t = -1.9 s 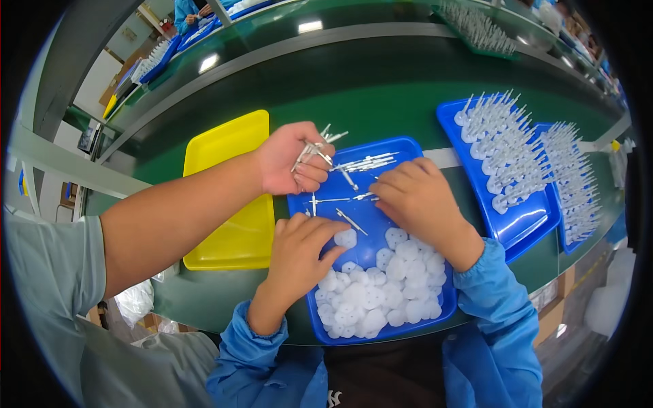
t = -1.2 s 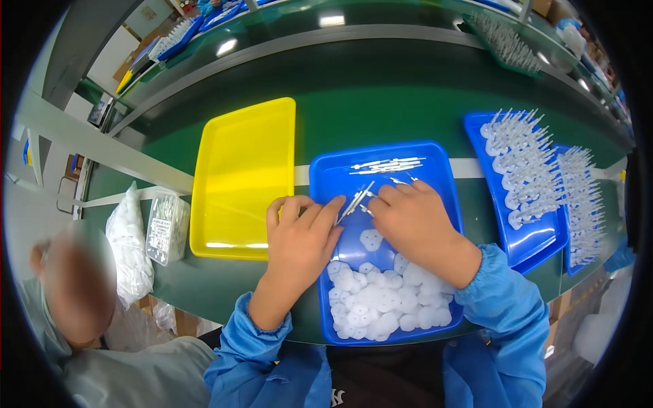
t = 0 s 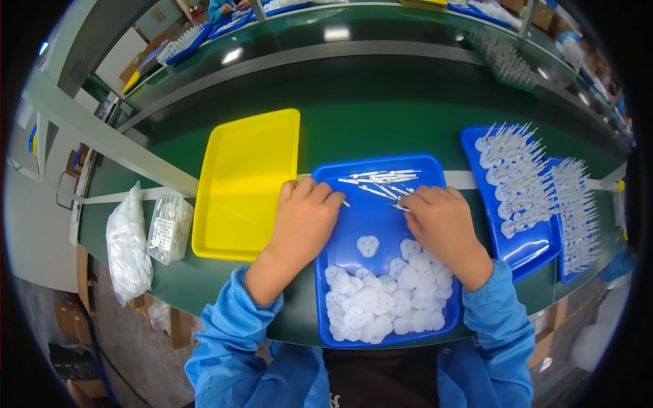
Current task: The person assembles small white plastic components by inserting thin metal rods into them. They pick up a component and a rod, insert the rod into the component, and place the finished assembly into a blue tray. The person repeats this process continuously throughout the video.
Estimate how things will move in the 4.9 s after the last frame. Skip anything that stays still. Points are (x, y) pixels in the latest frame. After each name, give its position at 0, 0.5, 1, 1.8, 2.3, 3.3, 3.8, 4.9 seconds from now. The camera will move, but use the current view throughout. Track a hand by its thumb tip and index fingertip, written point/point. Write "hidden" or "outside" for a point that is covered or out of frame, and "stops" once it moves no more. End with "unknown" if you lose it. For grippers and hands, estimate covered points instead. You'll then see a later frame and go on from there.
small bunch of white-tipped rods: (344, 203) (346, 195) (340, 199) (308, 268) (289, 274) (368, 283) (390, 312) (383, 292)
left hand: (330, 210)/(341, 192) (337, 194)/(336, 182) (329, 204)/(324, 198) (306, 270)/(303, 266) (302, 275)/(296, 276) (366, 283)/(373, 283) (386, 315)/(387, 313) (383, 296)/(374, 288)
right hand: (411, 214)/(407, 205) (406, 212)/(406, 204) (406, 201)/(406, 196) (414, 188)/(409, 185) (443, 192)/(440, 181) (380, 305)/(390, 295) (393, 322)/(392, 300) (390, 299)/(391, 288)

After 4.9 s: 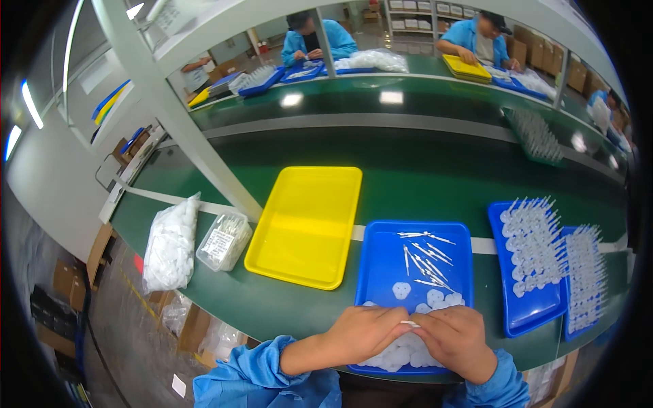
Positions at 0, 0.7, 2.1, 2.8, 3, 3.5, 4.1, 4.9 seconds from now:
closed translucent labeled box: hidden outside outside (277, 322) (292, 317) (312, 312) stops
small bunch of white-tipped rods: (409, 323) (394, 307) (431, 312) (413, 296) (402, 297) (376, 340) (354, 369) hidden
left hand: (408, 328)/(401, 322) (393, 306)/(390, 293) (164, 21)/(135, 37) (279, 355)/(246, 332) (295, 358)/(271, 332) (309, 347)/(324, 323) (326, 355)/(328, 322) (343, 361)/(352, 336)
right hand: (413, 331)/(416, 320) (405, 319)/(410, 309) (443, 317)/(446, 310) (428, 305)/(425, 296) (417, 303)/(412, 294) (392, 327)/(383, 316) (364, 379)/(362, 369) (390, 352)/(391, 341)

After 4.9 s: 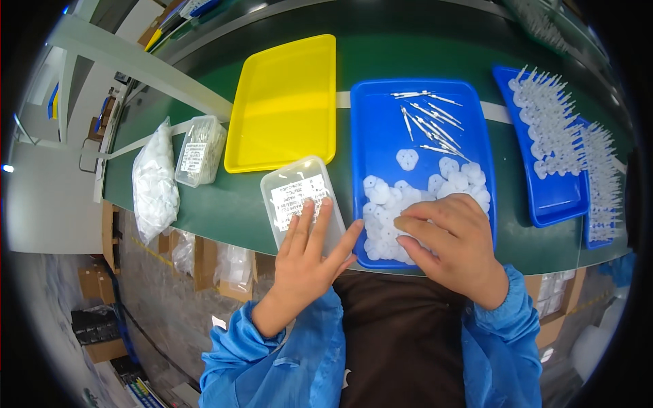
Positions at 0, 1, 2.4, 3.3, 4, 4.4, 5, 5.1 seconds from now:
clear plastic box of rods: (201, 151) (201, 151) (203, 160) (327, 104) (388, 95) (371, 101) (373, 138) (362, 139)
clear lid with white label: (195, 150) (195, 150) (199, 159) (319, 91) (389, 85) (388, 76) hidden hidden
large pile of thin metal rods: hidden hidden hidden (337, 107) hidden hidden (373, 139) (359, 141)
right hand: (405, 239)/(405, 224) (487, 145)/(489, 141) (474, 200)/(475, 194) (412, 188)/(404, 171) (376, 146)/(391, 102) (382, 121)/(396, 99) unknown

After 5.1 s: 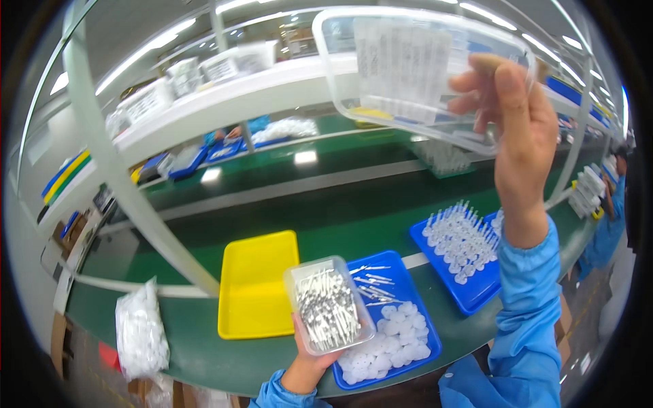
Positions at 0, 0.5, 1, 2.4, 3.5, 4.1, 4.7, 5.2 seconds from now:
clear plastic box of rods: (329, 306) (286, 374) (295, 378) (425, 260) (387, 259) (393, 246) (395, 247) (398, 250)
clear lid with white label: (420, 80) (309, 307) (274, 331) hidden hidden hidden hidden hidden
large pile of thin metal rods: (328, 308) (287, 374) (295, 378) (428, 259) (388, 259) (394, 247) (395, 248) (398, 252)
left hand: (288, 307)/(332, 288) (265, 356)/(304, 333) (262, 394)/(299, 354) (305, 363)/(305, 345) (403, 338)/(412, 310) (402, 306)/(407, 282) (390, 313)/(399, 304) (390, 331)/(400, 321)
right hand: (506, 74)/(467, 71) (343, 314)/(334, 294) (328, 377)/(309, 354) (458, 244)/(425, 251) (407, 237)/(393, 246) (415, 227)/(400, 235) (418, 226)/(404, 234) (419, 227)/(405, 236)

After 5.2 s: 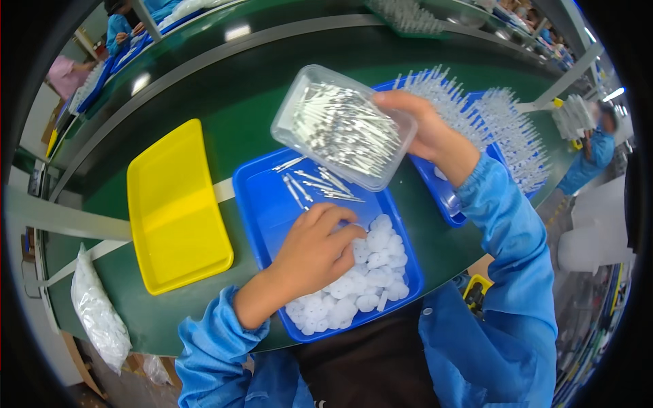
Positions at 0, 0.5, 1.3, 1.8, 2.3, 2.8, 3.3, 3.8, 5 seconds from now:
clear plastic box of rods: (344, 128) (335, 146) (333, 161) (333, 161) (348, 152) (357, 140) (324, 170) (326, 168) (328, 152)
large pile of thin metal rods: (345, 130) (337, 145) (333, 157) (334, 157) (348, 149) (357, 139) (318, 185) (323, 205) (329, 192)
single thin metal rod: hidden (316, 232) (313, 250) (311, 261) (302, 259) hidden hidden hidden hidden
left hand: (347, 252)/(359, 236) (359, 286)/(368, 256) (302, 265)/(323, 250) (303, 267)/(302, 255) (299, 267)/(295, 255) (341, 281)/(328, 240) (354, 294)/(352, 256) (353, 289)/(352, 249) (356, 258)/(351, 240)
right hand: (378, 92)/(354, 105) (353, 111)/(329, 119) (350, 128)/(324, 133) (354, 130)/(327, 131) (375, 120)/(344, 121) (390, 111)/(359, 111) (350, 179)/(311, 139) (358, 190)/(319, 140) (372, 182)/(344, 117)

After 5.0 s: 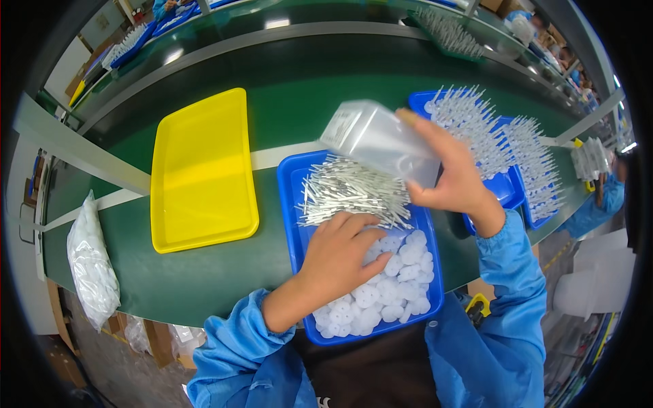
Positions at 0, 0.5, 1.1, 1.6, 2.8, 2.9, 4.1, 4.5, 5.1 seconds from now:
clear plastic box of rods: (382, 143) (406, 125) (386, 120) (435, 138) (122, 334) (150, 357) hidden hidden hidden
left hand: (384, 255)/(382, 236) (371, 217)/(380, 195) (398, 168)/(408, 156) (359, 208)/(390, 164) (131, 348)/(122, 327) (161, 369)/(157, 357) (170, 294)/(159, 290) (302, 327)/(312, 316) (362, 240)/(367, 227)
right hand: (415, 180)/(404, 112) (446, 159)/(445, 94) (430, 178)/(426, 107) (472, 161)/(456, 120) (370, 365)/(365, 351) (367, 368)/(367, 355) (384, 352)/(382, 347) (404, 233)/(403, 226) (397, 159)/(406, 161)

